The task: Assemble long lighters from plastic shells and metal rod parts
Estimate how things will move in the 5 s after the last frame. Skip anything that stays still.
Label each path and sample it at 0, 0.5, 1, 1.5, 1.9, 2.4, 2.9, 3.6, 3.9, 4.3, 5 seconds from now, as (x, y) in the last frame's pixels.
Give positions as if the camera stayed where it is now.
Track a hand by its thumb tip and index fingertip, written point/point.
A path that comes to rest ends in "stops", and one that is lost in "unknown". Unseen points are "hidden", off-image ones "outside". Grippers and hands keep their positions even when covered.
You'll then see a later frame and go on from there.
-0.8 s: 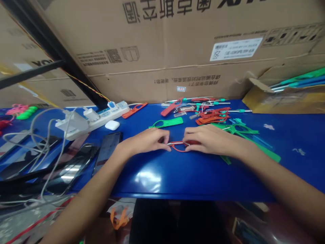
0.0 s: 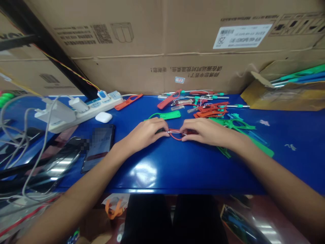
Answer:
red plastic lighter shell: (182, 134) (182, 134) (186, 134) (189, 141) (190, 142) (190, 142) (190, 142) (193, 143) (192, 143) (193, 143) (188, 142)
metal rod with green collar: (164, 132) (157, 130) (153, 133) (156, 136) (163, 140) stops
left hand: (170, 135)/(169, 133) (170, 133)/(168, 132) (168, 133)/(167, 135) (170, 138)/(169, 139) (173, 143)/(170, 142) stops
right hand: (182, 140)/(182, 136) (181, 138)/(181, 134) (186, 128)/(185, 131) (188, 138)/(187, 139) (190, 137)/(194, 140) (193, 136)/(194, 140) (193, 134)/(193, 140) (192, 134)/(197, 139) (185, 132)/(187, 137) (187, 126)/(186, 128) (182, 139)/(188, 140)

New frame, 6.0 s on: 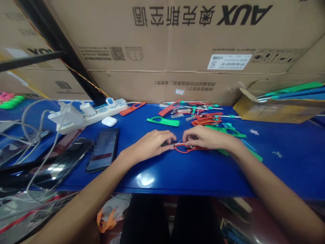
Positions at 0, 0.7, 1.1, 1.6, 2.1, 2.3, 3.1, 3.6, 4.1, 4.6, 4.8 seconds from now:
small green trigger piece: hidden hidden hidden hidden hidden hidden hidden (194, 110) (180, 114) (183, 141) (182, 146)
left hand: (174, 148)/(176, 143) (173, 147)/(180, 145) (173, 146)/(179, 145) (174, 143)/(176, 141) (174, 118)/(175, 111) (174, 115)/(176, 114) (177, 123)/(180, 123) (178, 123)/(181, 123) (180, 116)/(182, 116) (179, 141)/(178, 142) (180, 144)/(177, 146)
right hand: (186, 144)/(186, 146) (186, 142)/(186, 146) (185, 142)/(185, 146) (188, 136)/(187, 139) (201, 112)/(197, 111) (195, 110)/(193, 110) (194, 112)/(194, 110) (197, 108)/(196, 104) (184, 115)/(181, 116) (191, 141)/(203, 141) (190, 142)/(203, 142)

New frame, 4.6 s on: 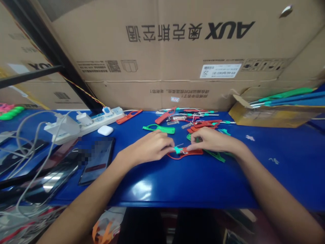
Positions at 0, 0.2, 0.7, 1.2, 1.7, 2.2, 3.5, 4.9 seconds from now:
right hand: (186, 150)/(199, 150) (185, 151)/(198, 151) (183, 152)/(196, 153) (184, 153)/(197, 151) (184, 152)/(197, 152) (185, 153)/(193, 153) stops

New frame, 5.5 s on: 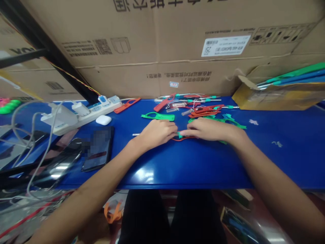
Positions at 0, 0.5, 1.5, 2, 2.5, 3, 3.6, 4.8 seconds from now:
red plastic lighter shell: (186, 136) (183, 135) (180, 135) (180, 134) (177, 134) (180, 136) (183, 137) (182, 134)
metal rod with green collar: (153, 135) (155, 133) (156, 129) hidden hidden hidden (153, 133) (154, 132)
left hand: (177, 133)/(172, 135) (167, 130)/(167, 130) (165, 133)/(167, 134) (167, 132)/(168, 132) (166, 132)/(168, 133) (167, 132)/(167, 135) (161, 136)/(162, 137) (163, 137)/(164, 135)
right hand: (181, 136)/(195, 137) (180, 134)/(193, 136) (169, 132)/(168, 132) (169, 130)/(170, 131) (169, 134)/(168, 134) (174, 135)/(172, 137) (183, 131)/(180, 132) (193, 112)/(191, 111)

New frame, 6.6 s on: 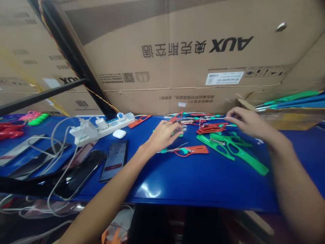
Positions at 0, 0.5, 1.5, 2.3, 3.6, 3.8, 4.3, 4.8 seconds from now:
clear lighter fuel tank: (182, 127) (186, 130) (187, 130) (186, 131) (189, 132) (189, 130) (198, 129) (199, 143)
small white plastic lever: hidden (191, 130) (192, 129) (190, 132) (193, 133) (193, 129) (195, 128) (193, 143)
left hand: (182, 133)/(182, 131) (188, 133)/(187, 130) (189, 133)/(191, 129) (188, 133)/(189, 129) (190, 133)/(192, 130) (190, 133)/(193, 128) (193, 132)/(196, 122) (187, 143)/(188, 145)
right hand: (226, 119)/(228, 121) (193, 133)/(193, 132) (196, 128)/(196, 131) (193, 130)/(194, 134) (195, 132)/(196, 135) (202, 123)/(195, 123) (194, 137)/(191, 136) (201, 146)/(197, 145)

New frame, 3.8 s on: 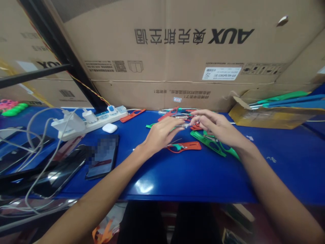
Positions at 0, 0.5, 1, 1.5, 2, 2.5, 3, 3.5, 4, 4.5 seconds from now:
clear lighter fuel tank: (183, 126) (192, 126) (192, 140) (191, 142) stops
small white plastic lever: (187, 125) (189, 125) (187, 139) (186, 141) stops
left hand: (183, 130)/(187, 125) (186, 128)/(190, 119) (181, 140)/(181, 141) (180, 141)/(182, 143) stops
right hand: (196, 119)/(189, 119) (187, 134)/(185, 133) (194, 143)/(190, 142) (192, 144)/(191, 145) (192, 144)/(189, 144) (192, 144)/(189, 144) (192, 144)/(189, 144) (190, 145)/(188, 144) stops

